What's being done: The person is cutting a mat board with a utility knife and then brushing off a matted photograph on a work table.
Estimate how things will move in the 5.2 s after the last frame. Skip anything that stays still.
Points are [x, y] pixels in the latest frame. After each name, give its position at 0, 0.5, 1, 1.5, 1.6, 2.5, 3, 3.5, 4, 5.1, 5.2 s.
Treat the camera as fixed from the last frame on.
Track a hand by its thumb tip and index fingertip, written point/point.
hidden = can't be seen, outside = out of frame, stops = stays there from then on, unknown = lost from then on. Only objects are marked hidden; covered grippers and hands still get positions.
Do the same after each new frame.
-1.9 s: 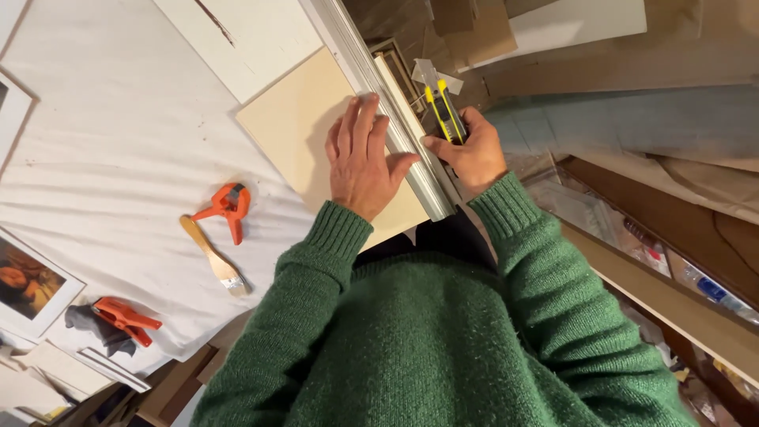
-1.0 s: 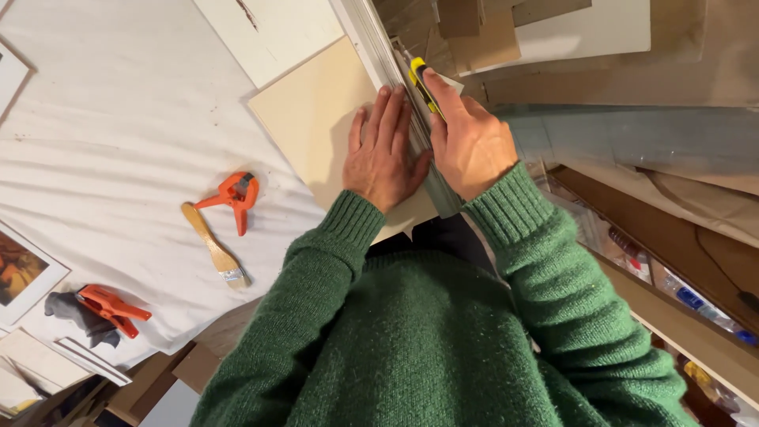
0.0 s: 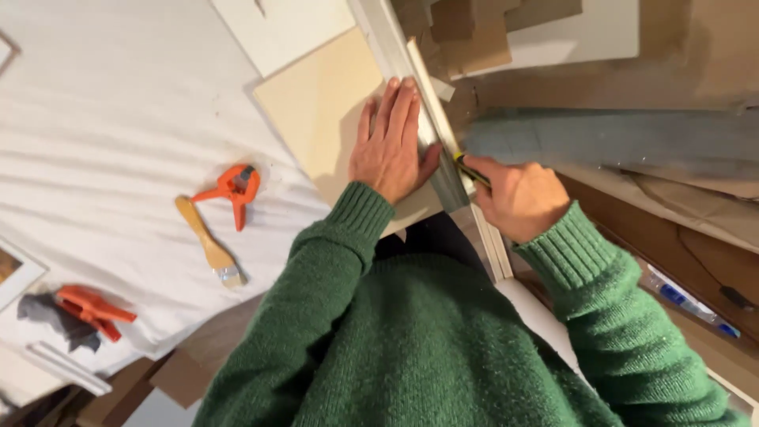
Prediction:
yellow and black utility knife: [473, 173] [526, 158] [492, 109] [440, 79] [437, 74] [437, 63] [432, 63] [463, 127] [460, 84] [490, 103] [487, 123]
right hand: [479, 182]/[468, 158] [518, 190]/[528, 145] [490, 112]/[494, 118] [441, 97]/[436, 54] [441, 90]/[434, 51] [446, 77]/[435, 51] [444, 76]/[435, 54] [470, 131]/[455, 119] [461, 102]/[461, 63] [468, 130]/[493, 123] [460, 151]/[482, 141]

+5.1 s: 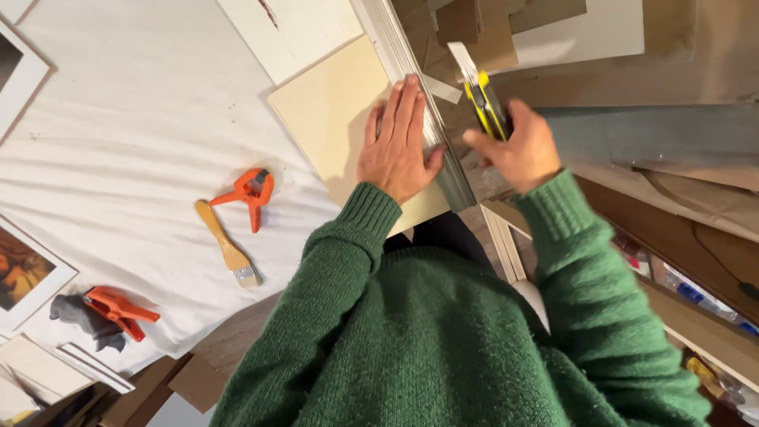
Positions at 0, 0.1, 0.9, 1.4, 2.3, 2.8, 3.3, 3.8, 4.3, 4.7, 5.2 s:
yellow and black utility knife: [487, 109] [485, 128] [518, 127] [479, 147] [346, 32] stops
metal straightedge ruler: [412, 85] [410, 84] [425, 104] [291, 81] [273, 27] stops
beige mat board: [353, 130] [353, 130] [353, 130] [353, 130] [404, 138] [408, 144] [474, 273] [121, 125] [181, 152] stops
dark still-life photograph with white border: hidden hidden hidden hidden hidden hidden [439, 157] [439, 157] [439, 157] [434, 159] [503, 224]
left hand: [440, 147]/[416, 92] [439, 145]/[415, 91] [449, 123]/[410, 98] [302, 116]/[290, 77] [331, 111]/[313, 94] [345, 124]/[331, 115] [380, 280]/[375, 279] [87, 214]/[78, 213] [265, 247]/[267, 238] [372, 212]/[374, 194] [415, 286]/[411, 259]
right hand: [466, 135]/[490, 128] [458, 155]/[480, 146] [473, 161]/[491, 149] [463, 169]/[469, 152] [442, 90]/[449, 56] [457, 166]/[502, 121] [501, 253]/[498, 230] [550, 213]/[541, 201] [526, 119]/[513, 120] [500, 120]/[495, 105] [598, 207]/[589, 177]

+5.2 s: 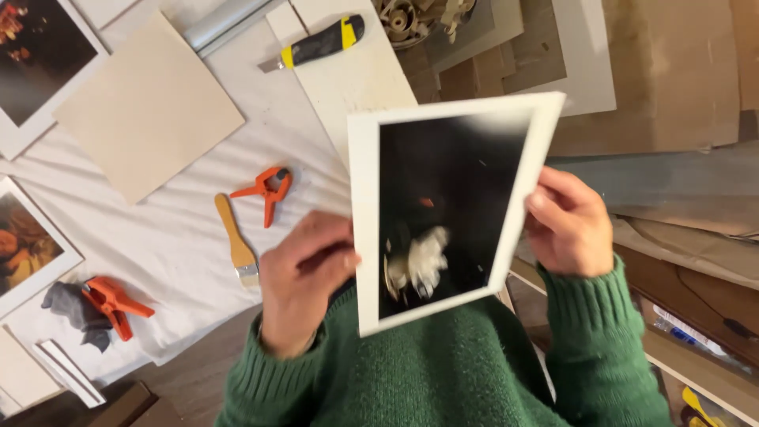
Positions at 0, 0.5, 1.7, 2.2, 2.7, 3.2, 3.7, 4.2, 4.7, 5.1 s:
dark still-life photograph with white border: [448, 211] [448, 215] [433, 185] [423, 144] [431, 104] [451, 95] [445, 115] [440, 129] stops
left hand: [355, 252]/[353, 225] [380, 258]/[380, 221] [378, 202]/[380, 177] [365, 163]/[366, 137] [362, 115]/[364, 87] [358, 171]/[371, 151] [343, 197]/[351, 180] [348, 219]/[356, 200] stops
right hand: [533, 196]/[525, 170] [523, 194]/[508, 159] [494, 175]/[484, 153] [493, 139]/[480, 117] [503, 105]/[495, 72] [516, 110]/[516, 78] [505, 137]/[494, 110] [500, 146]/[489, 122] stops

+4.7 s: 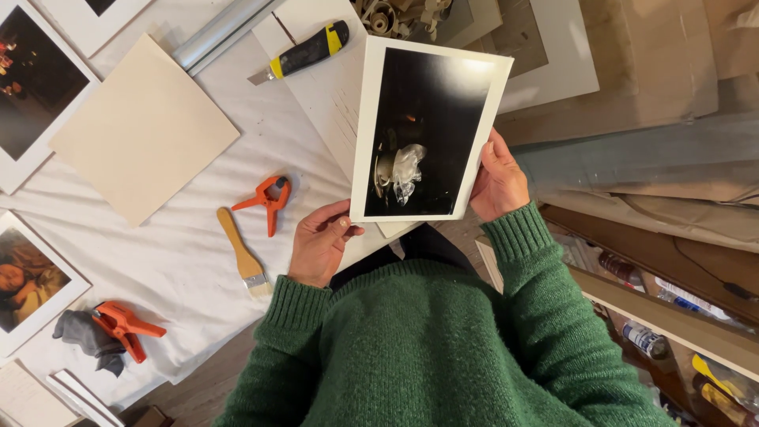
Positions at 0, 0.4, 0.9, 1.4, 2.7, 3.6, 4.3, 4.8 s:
dark still-life photograph with white border: [428, 133] [429, 133] [425, 133] [426, 121] [466, 193] [470, 240] [485, 250] [488, 294]
wooden-handled flat brush: [243, 253] [243, 253] [243, 253] [243, 253] [246, 197] [319, 161] stops
orange spring clamp: [270, 197] [270, 197] [270, 197] [270, 197] [270, 197] [270, 163] [316, 102] [316, 102]
left hand: [344, 221]/[351, 202] [346, 222]/[352, 204] [350, 217]/[355, 197] [357, 221]/[359, 199] [278, 167]/[277, 161] [292, 167]/[292, 129] [264, 190]/[246, 148] [304, 234]/[318, 210]
right hand: [488, 143]/[474, 121] [487, 143]/[475, 121] [500, 132]/[475, 118] [486, 128]/[468, 114] [491, 237]/[480, 207] [493, 282]/[484, 264] [507, 288]/[499, 263] [494, 335]/[495, 296]

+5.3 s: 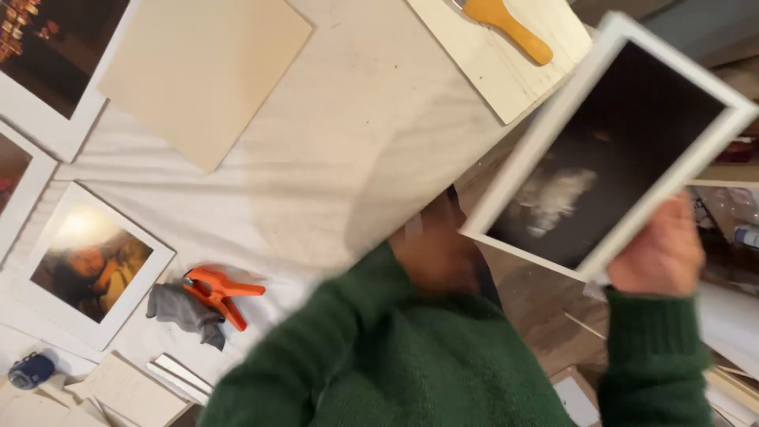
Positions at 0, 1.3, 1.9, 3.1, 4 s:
dark still-life photograph with white border: [607, 152] [403, 162] stops
wooden-handled flat brush: [498, 19] [498, 19] [549, 36] [308, 341] [267, 287]
left hand: [464, 302]/[478, 299] [398, 284]/[397, 278] [411, 304]/[409, 297] [398, 314]/[396, 309] [398, 311]/[397, 307]
right hand: [662, 200]/[654, 186] [570, 72]/[577, 57] [599, 36]/[622, 22] [432, 286]/[420, 280] [405, 227]/[393, 221]

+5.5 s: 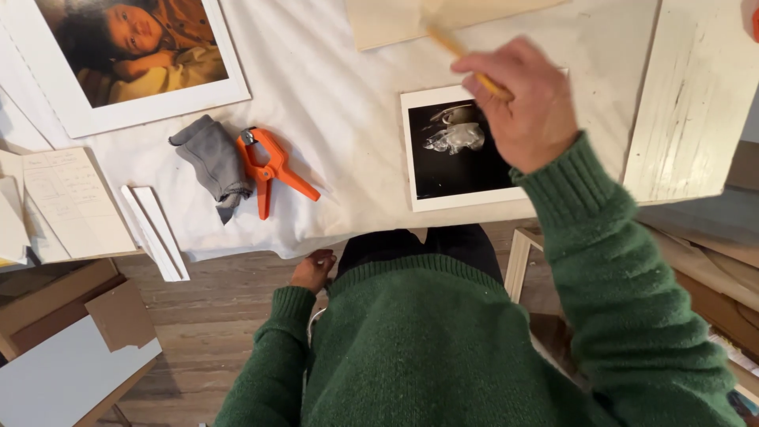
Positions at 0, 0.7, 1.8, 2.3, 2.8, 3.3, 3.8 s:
wooden-handled flat brush: [460, 53] [440, 118] [632, 112] [631, 113] [512, 179] [484, 181] [609, 149]
orange spring clamp: [270, 167] [270, 167] [270, 167] [270, 167] [270, 167] [249, 149] [246, 155]
gray cloth: [212, 163] [212, 163] [212, 163] [212, 163] [212, 163] [200, 161] [195, 166]
left hand: [334, 257]/[331, 251] [335, 256]/[333, 250] [335, 248]/[331, 242] [337, 252]/[335, 244] [358, 213]/[357, 228] [342, 87]/[335, 64] [348, 92]/[340, 62]
right hand: [465, 98]/[461, 91] [468, 115]/[461, 107] [652, 143]/[645, 130] [653, 138]/[643, 131] [549, 197]/[540, 184] [527, 196]/[518, 184] [591, 161]/[583, 148]

